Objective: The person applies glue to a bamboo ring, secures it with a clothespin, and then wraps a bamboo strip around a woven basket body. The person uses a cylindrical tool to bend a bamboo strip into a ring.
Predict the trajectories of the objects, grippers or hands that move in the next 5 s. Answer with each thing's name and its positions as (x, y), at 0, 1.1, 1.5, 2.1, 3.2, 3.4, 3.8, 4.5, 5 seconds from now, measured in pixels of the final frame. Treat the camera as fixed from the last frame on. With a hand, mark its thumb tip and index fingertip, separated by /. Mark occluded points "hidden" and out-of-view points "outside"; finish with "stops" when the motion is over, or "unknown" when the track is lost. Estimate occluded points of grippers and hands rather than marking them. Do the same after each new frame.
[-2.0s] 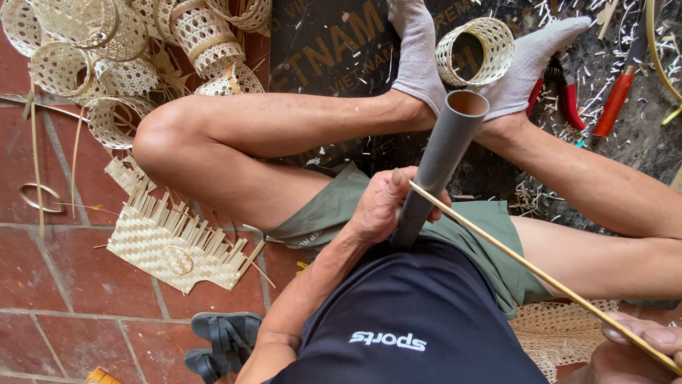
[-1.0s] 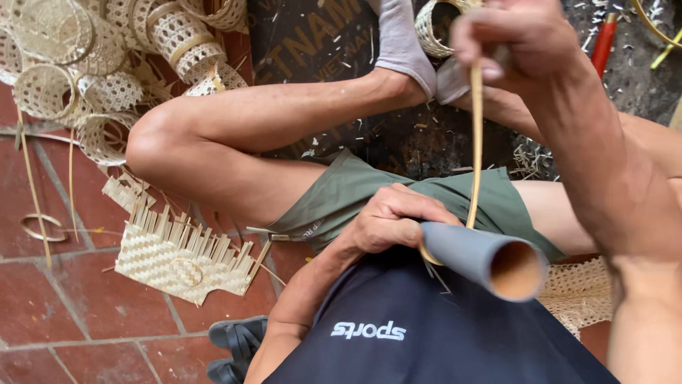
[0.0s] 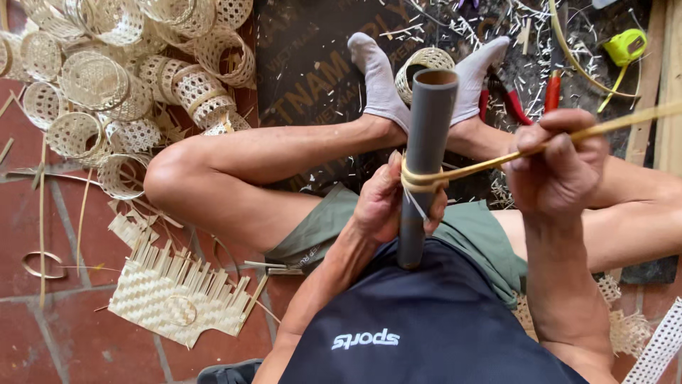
gray plastic pipe: (424, 165) (422, 125) (433, 177) (436, 140) (444, 148) (422, 146) (361, 122) (395, 198) (415, 222)
long bamboo strip: (490, 163) (487, 109) (455, 126) (463, 126) (445, 141) (442, 138) (394, 87) (399, 178) (417, 231)
left hand: (392, 159)/(440, 183) (398, 107)/(424, 122) (440, 164)/(443, 161) (411, 129)/(438, 136) (413, 134)/(437, 145) (404, 140)/(413, 129) (366, 111)/(350, 77) (377, 175)/(417, 194) (410, 213)/(424, 248)
right hand: (565, 140)/(549, 126) (577, 102)/(563, 99) (438, 68)/(429, 76) (564, 111)/(556, 103) (508, 53)/(486, 40) (438, 25)/(423, 43) (489, 8)/(433, 46) (478, 169)/(457, 103) (465, 219)/(411, 177)

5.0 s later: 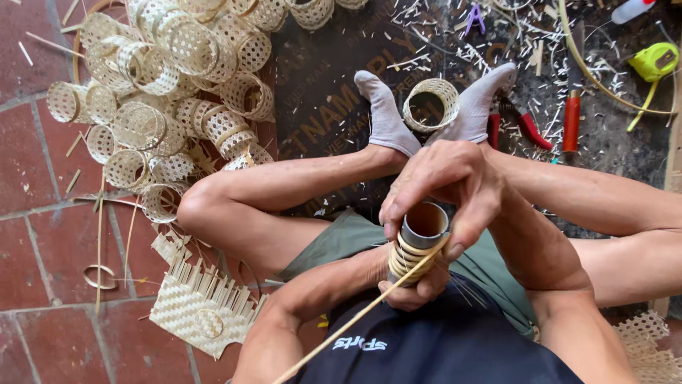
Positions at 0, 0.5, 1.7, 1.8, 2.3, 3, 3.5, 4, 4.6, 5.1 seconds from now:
gray plastic pipe: (416, 251) (354, 166) (229, 278) (236, 279) (271, 272) stops
long bamboo strip: (413, 261) (363, 154) (407, 140) (391, 147) (394, 213) (383, 203) (325, 71) (472, 179) (510, 139) (499, 145)
red-handled pruning shears: (510, 117) (510, 117) (510, 117) (510, 117) (510, 117) (510, 117) (512, 100) (509, 101) (533, 110) (530, 115)
left hand: (413, 240)/(425, 277) (340, 158)/(359, 169) (239, 273)/(234, 292) (251, 274)/(244, 291) (338, 184)/(349, 185) (331, 138)/(338, 132) (413, 92)/(421, 88) (462, 92)/(468, 87) (409, 75)/(417, 70) (390, 120)/(380, 99)
right hand: (453, 254)/(397, 213) (364, 106)/(351, 112) (390, 44)/(367, 39) (372, 63)/(349, 58) (366, 160)/(356, 154) outside (493, 135)/(518, 101) (491, 135)/(501, 92) (524, 126)/(544, 91) (477, 151)/(475, 138)

